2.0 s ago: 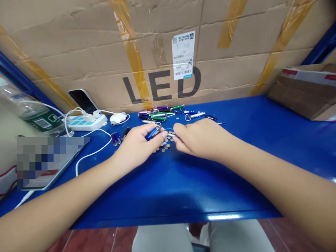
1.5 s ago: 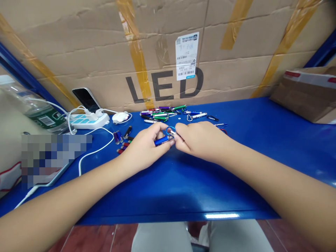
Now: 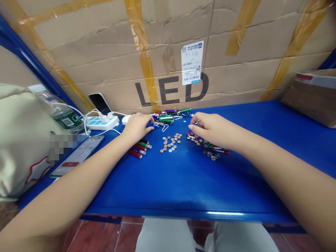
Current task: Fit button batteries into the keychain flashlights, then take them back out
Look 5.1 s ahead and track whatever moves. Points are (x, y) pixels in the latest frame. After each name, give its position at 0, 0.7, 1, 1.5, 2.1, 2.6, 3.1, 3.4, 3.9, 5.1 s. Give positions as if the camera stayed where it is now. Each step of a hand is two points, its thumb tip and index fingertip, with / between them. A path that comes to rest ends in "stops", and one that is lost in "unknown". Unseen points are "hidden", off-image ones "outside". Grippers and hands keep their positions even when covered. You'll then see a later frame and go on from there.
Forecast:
blue keychain flashlight: (154, 124) (147, 128) hidden hidden hidden hidden hidden hidden hidden hidden
black keychain flashlight: hidden (144, 143) (154, 139) (166, 141) (165, 141) (165, 141) (164, 138) (165, 138) (164, 140) (167, 142)
silver button battery: hidden hidden (175, 145) (170, 139) (168, 138) hidden hidden hidden hidden hidden
silver button battery: hidden hidden hidden hidden (179, 141) (173, 137) (166, 136) hidden hidden hidden
left hand: (154, 127)/(153, 124) (140, 142)/(145, 143) (150, 143)/(153, 140) (164, 147)/(167, 144) (164, 142)/(166, 140) (165, 144)/(167, 142) (162, 141)/(165, 138) (163, 142)/(165, 140) (163, 143)/(166, 141) (166, 144)/(168, 142)
right hand: (190, 127)/(191, 127) (179, 145)/(174, 146) (177, 144)/(175, 146) (173, 138)/(173, 141) (179, 140)/(181, 141) (177, 137)/(176, 137) (177, 143)/(175, 142) (173, 149)/(172, 148) (175, 150)/(174, 153) (179, 132)/(178, 133)

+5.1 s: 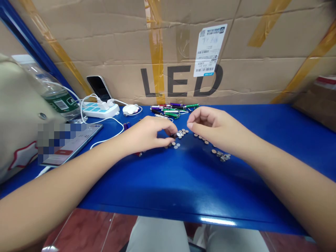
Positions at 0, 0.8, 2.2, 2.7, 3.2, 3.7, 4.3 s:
black keychain flashlight: (174, 137) (172, 132) (171, 132) (178, 132) (178, 130) (179, 131) (181, 128)
silver flashlight end cap: hidden hidden hidden (188, 130) (191, 129) (190, 130) (193, 125)
left hand: (173, 140)/(175, 137) (170, 136)/(174, 133) (172, 137)/(173, 135) (176, 139)/(182, 134) (178, 134)/(185, 129) (182, 135)/(187, 132) (181, 133)/(187, 126)
right hand: (190, 127)/(188, 128) (178, 140)/(176, 139) unknown

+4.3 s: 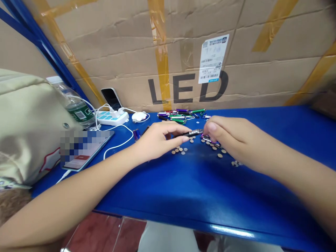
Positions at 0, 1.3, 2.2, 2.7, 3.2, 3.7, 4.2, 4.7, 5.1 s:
black keychain flashlight: (188, 134) (186, 136) (188, 136) (183, 136) (181, 125) (182, 126) (183, 129) (185, 132) (182, 136)
black carabiner clip: hidden hidden hidden hidden (233, 145) hidden hidden hidden (214, 138)
silver flashlight end cap: (200, 132) (200, 134) (197, 137) (196, 134) (194, 123) (192, 123) (191, 127) (194, 131) (191, 132)
left hand: (189, 139)/(194, 133) (186, 139)/(193, 133) (183, 139)/(189, 134) (186, 139)/(190, 135) (183, 129)/(186, 122) (182, 131)/(185, 123) (182, 132)/(189, 126) (183, 135)/(190, 130) (194, 141)/(190, 137)
right hand: (205, 124)/(208, 140) (200, 130)/(211, 148) (195, 130)/(199, 148) (203, 136)/(203, 141) (222, 116)/(224, 127) (235, 143)/(231, 147) (234, 140)/(235, 146) (230, 138)/(235, 144) (214, 137)/(216, 139)

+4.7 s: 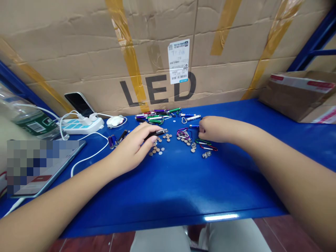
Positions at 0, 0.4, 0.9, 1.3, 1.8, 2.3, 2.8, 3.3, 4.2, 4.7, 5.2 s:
black keychain flashlight: (156, 133) (153, 137) (154, 141) (148, 134) (152, 135) (157, 139) (146, 123) (142, 125) (139, 132) stops
green keychain flashlight: hidden hidden hidden hidden hidden hidden (127, 154) (127, 154) (152, 147) (161, 151) (160, 151)
black carabiner clip: hidden (183, 136) (175, 150) (168, 140) (170, 140) (170, 130) (151, 127) stops
silver flashlight end cap: (165, 131) (162, 132) (165, 138) (156, 129) (160, 130) (167, 134) hidden hidden hidden hidden hidden
left hand: (155, 136)/(162, 130) (165, 141)/(164, 137) (167, 146)/(164, 144) (163, 139)/(158, 140) (165, 140)/(160, 142) (168, 140)/(163, 147) (150, 124)/(153, 122) (141, 129)/(142, 126) (153, 152)/(154, 148) (161, 158)/(163, 153) (160, 157)/(163, 153)
right hand: (201, 133)/(205, 138) (183, 134)/(184, 136) (168, 145)/(173, 149) (170, 143)/(173, 141) (171, 140)/(176, 139) (169, 133)/(174, 137) (177, 122)/(181, 123) (183, 128)/(184, 129) (195, 152)/(190, 152) (172, 148)/(169, 147) (177, 144)/(174, 138)

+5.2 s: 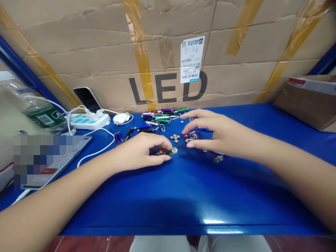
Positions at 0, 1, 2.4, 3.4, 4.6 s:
green keychain flashlight: (170, 152) (169, 153) (170, 152) (165, 138) (167, 140)
silver button battery: hidden (191, 143) (177, 149) (169, 134) hidden
left hand: (169, 158)/(172, 154) (168, 159)/(171, 155) (169, 158)/(171, 155) (165, 144)/(165, 141) (167, 146)/(166, 142)
right hand: (188, 145)/(184, 139) (193, 145)/(191, 146) (182, 149)/(178, 147) (177, 150)/(174, 148) (182, 147)/(181, 149)

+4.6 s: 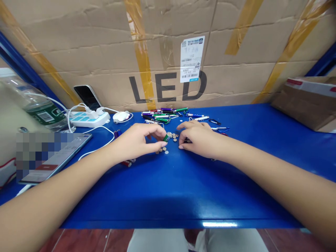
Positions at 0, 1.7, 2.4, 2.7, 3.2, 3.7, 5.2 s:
green keychain flashlight: (166, 138) (167, 143) (171, 145) (169, 145) (169, 144) (175, 141) (179, 132)
silver flashlight end cap: hidden (201, 140) (181, 142) (181, 143) (181, 142) (182, 142) (188, 133)
left hand: (166, 144)/(165, 140) (168, 148)/(168, 145) (167, 149)/(172, 146) (168, 149)/(172, 145) (169, 149)/(172, 145) (166, 140)/(170, 140) (164, 137)/(177, 134)
right hand: (181, 145)/(180, 147) (203, 139)/(201, 140) (186, 142)/(185, 144) (188, 142)/(186, 145) (186, 142)/(184, 145) (181, 144)/(185, 147) (185, 128)/(194, 146)

